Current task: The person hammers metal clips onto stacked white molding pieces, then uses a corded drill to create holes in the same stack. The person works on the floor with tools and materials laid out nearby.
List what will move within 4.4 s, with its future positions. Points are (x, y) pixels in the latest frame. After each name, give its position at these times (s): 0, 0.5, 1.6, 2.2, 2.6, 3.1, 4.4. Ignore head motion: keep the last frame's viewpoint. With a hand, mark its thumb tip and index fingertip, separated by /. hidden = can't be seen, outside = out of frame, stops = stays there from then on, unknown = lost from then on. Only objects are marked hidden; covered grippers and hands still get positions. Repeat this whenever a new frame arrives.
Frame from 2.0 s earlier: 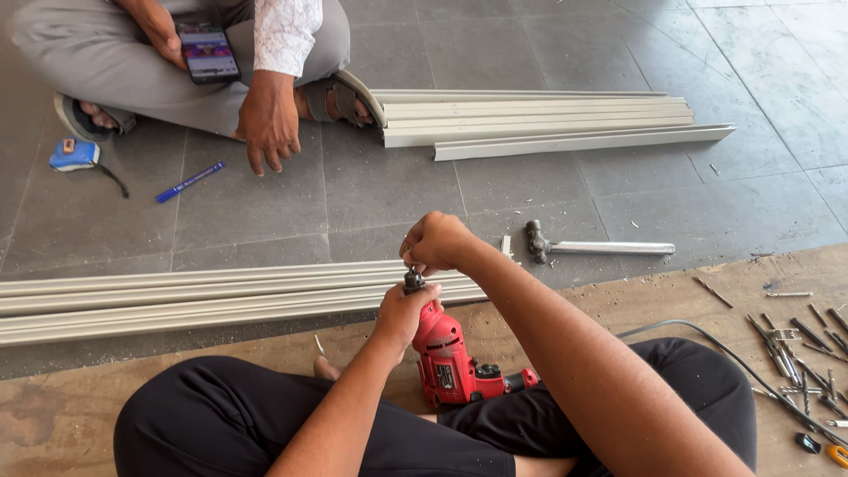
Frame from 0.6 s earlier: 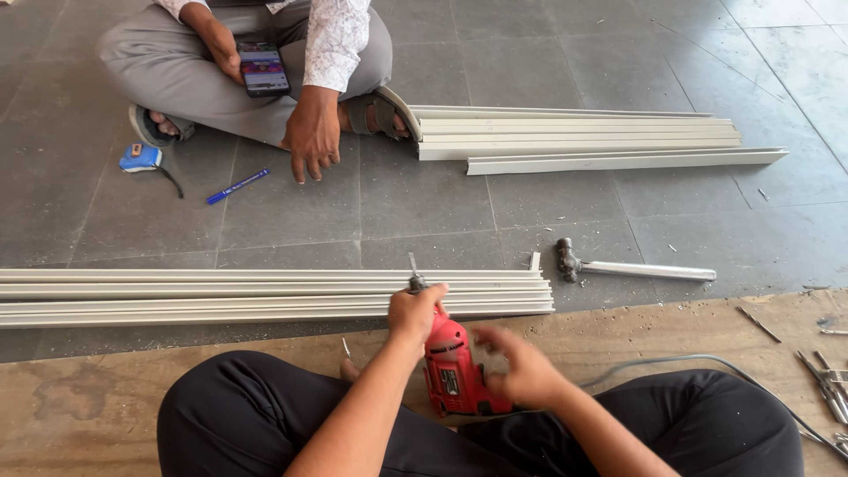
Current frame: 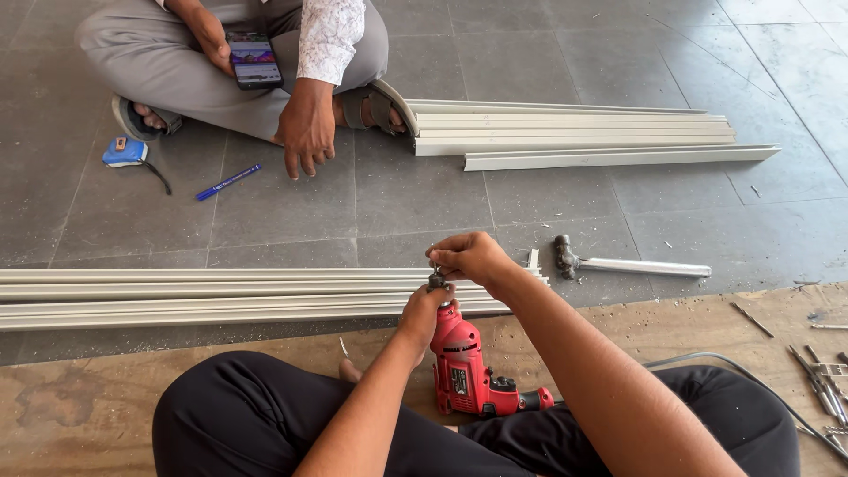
left hand: (451, 287)/(457, 294) (461, 294)/(426, 290) (443, 286)/(446, 281) (455, 291)/(447, 287) (449, 292)/(451, 289) (445, 296)/(431, 300) (448, 290)/(450, 291)
right hand: (433, 254)/(430, 254) (427, 258)/(425, 259) (441, 249)/(437, 251) (432, 276)/(444, 279) (432, 278)/(443, 278) (428, 278)/(441, 279) (433, 271)/(435, 273)

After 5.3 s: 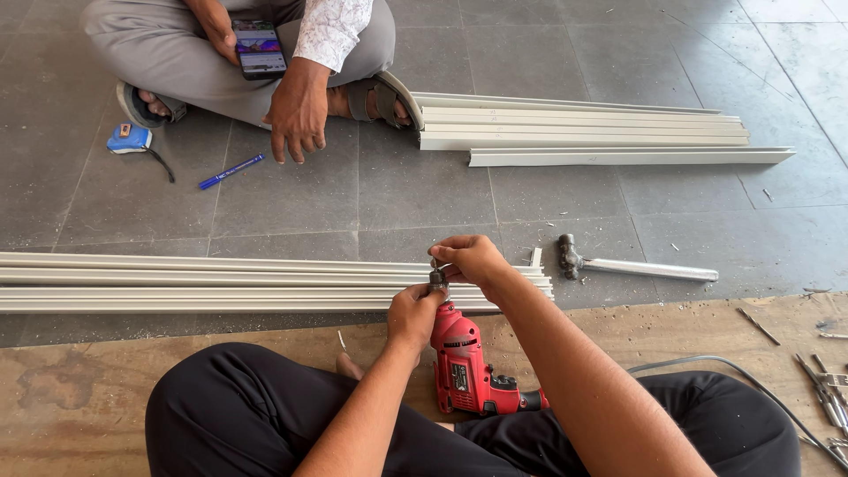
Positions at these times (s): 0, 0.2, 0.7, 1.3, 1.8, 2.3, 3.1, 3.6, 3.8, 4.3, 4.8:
red corded drill: (460, 360) (460, 362) (459, 362) (461, 361) (461, 361) (455, 355) (445, 348) stops
thin metal drill bit: (435, 261) (435, 262) (433, 263) (435, 258) (437, 260) (409, 258) (379, 251) (376, 255) (373, 258) (370, 262) (369, 267)
left hand: (443, 290)/(442, 292) (443, 289)/(441, 289) (449, 289)/(443, 295) (446, 283)/(437, 279) (440, 282)/(442, 283) (445, 271)/(434, 290) (420, 265)/(415, 282) (421, 268)/(416, 284) (416, 275)/(412, 284) stops
right hand: (436, 250)/(432, 251) (436, 251)/(433, 253) (436, 251)/(431, 252) (449, 249)/(448, 254) (457, 277)/(452, 280) (494, 406)/(480, 341) (499, 376)/(488, 342) (500, 377)/(488, 345) (501, 374)/(489, 347) (504, 369)/(491, 347) (506, 374)/(489, 340)

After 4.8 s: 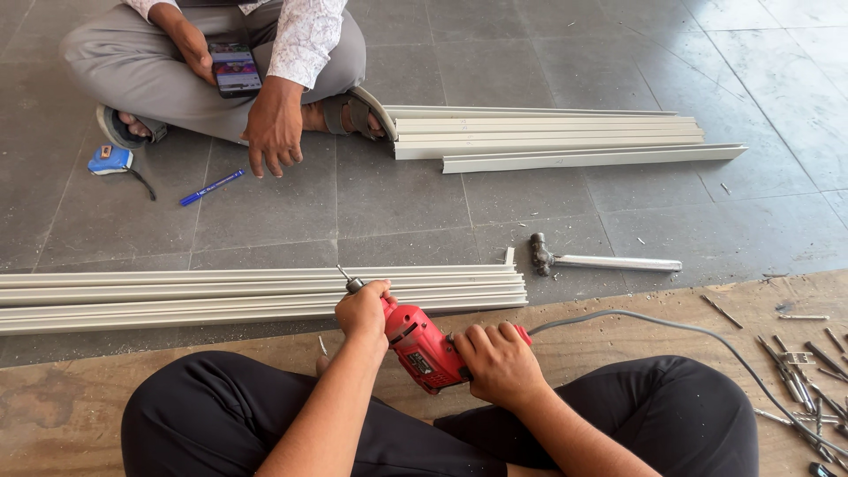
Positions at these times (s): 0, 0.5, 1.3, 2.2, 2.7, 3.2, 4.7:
red corded drill: (421, 348) (432, 334) (601, 240) (572, 236) (552, 224) (556, 226) (552, 230)
thin metal drill bit: (343, 272) (365, 256) (497, 233) (494, 248) (487, 240) stops
stack of long white molding strips: (262, 297) (262, 297) (332, 248) (337, 240) (332, 239) stops
left hand: (385, 281)/(383, 288) (398, 260)/(399, 271) (439, 292)/(435, 240) (455, 284)/(437, 234) stops
right hand: (480, 367)/(461, 336) (474, 379)/(442, 319) (622, 271)/(598, 216) (597, 259)/(564, 216) (566, 243)/(545, 204) (578, 241)/(554, 207) (561, 242)/(558, 216)

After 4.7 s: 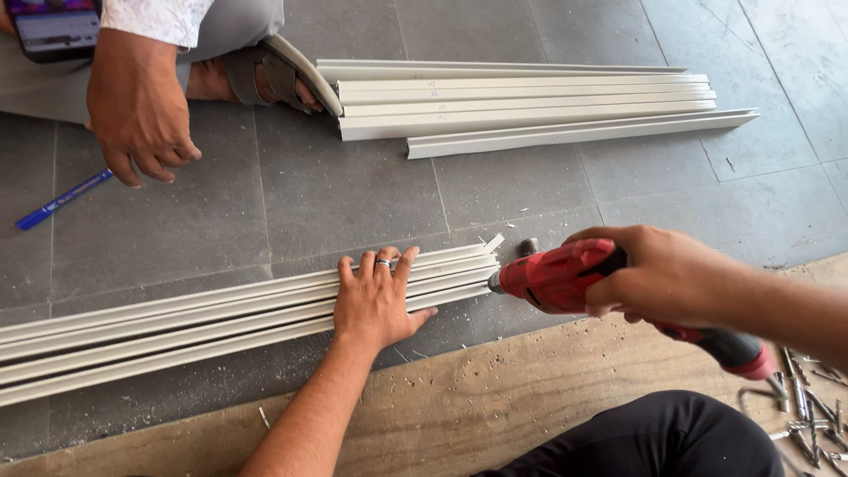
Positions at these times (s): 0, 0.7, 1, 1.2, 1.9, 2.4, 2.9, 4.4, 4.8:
red corded drill: (570, 277) (553, 266) (554, 276) (551, 276) (543, 275) (526, 278) (527, 276) (555, 244) (524, 252)
stack of long white molding strips: (252, 317) (252, 315) (246, 318) stops
right hand: (588, 303)/(575, 252) (566, 305)/(540, 242) (577, 317)/(547, 251) (578, 317)/(548, 251) (575, 316)/(527, 252) (580, 291)/(505, 265) (575, 285)/(503, 261) (587, 279)/(546, 220) (561, 281)/(516, 234)

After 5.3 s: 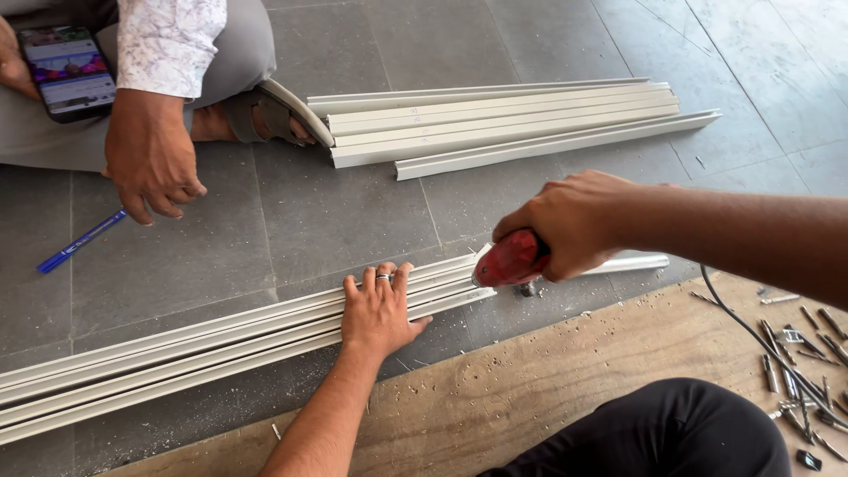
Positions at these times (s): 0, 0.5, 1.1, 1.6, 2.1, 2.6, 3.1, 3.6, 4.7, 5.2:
red corded drill: (513, 260) (510, 267) (532, 232) (537, 235) (517, 240) (507, 242) (504, 244) (509, 232) (499, 225) (492, 227)
right hand: (552, 279)/(503, 245) (556, 266)/(496, 252) (564, 265)/(511, 216) (570, 264)/(527, 213) (554, 268)/(516, 223) (549, 261)/(499, 228) (550, 253)/(494, 231) (548, 256)/(500, 215) (538, 249)/(493, 209) (531, 242)/(484, 210)

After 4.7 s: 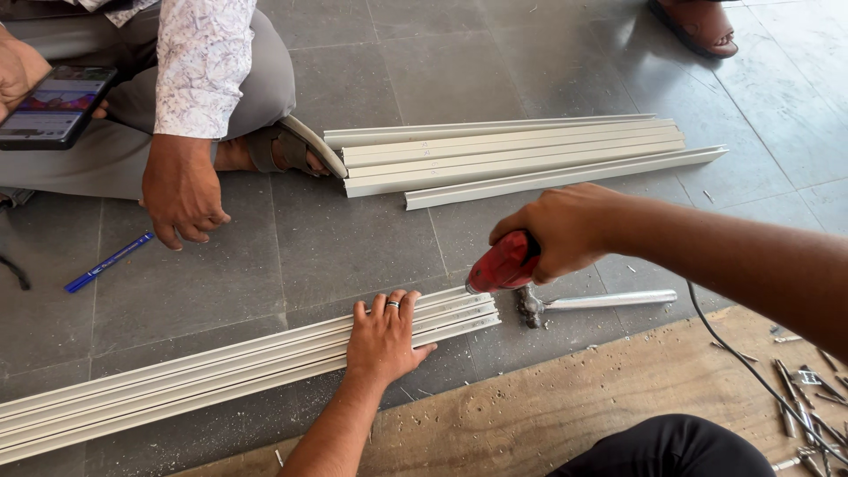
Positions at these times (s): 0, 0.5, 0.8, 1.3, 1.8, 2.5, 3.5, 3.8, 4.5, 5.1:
red corded drill: (505, 264) (497, 266) (494, 268) (493, 272) (497, 259) (597, 257) (589, 260) (584, 267) (570, 263) (568, 264)
thin metal drill bit: hidden hidden hidden hidden hidden (525, 180) (533, 191) (527, 201) (513, 202) (511, 207)
stack of long white molding strips: (249, 370) (251, 369) (251, 367) (252, 369) (242, 369) (245, 358) (232, 384) (245, 387) (251, 383) (254, 384)
left hand: (431, 349)/(409, 293) (430, 348)/(407, 292) (430, 349)/(406, 291) (430, 350)/(406, 292) (428, 349)/(405, 294) (430, 363)/(409, 300) (414, 379)/(389, 316) (438, 383)/(408, 314) (448, 370)/(422, 311) (452, 369)/(428, 309)
right hand: (544, 288)/(499, 247) (536, 282)/(490, 248) (542, 276)/(490, 253) (540, 276)/(484, 257) (534, 278)/(488, 243) (603, 281)/(610, 244) (601, 270)/(590, 265) (595, 274)/(585, 267) (585, 275)/(575, 267) (583, 276)/(571, 268)

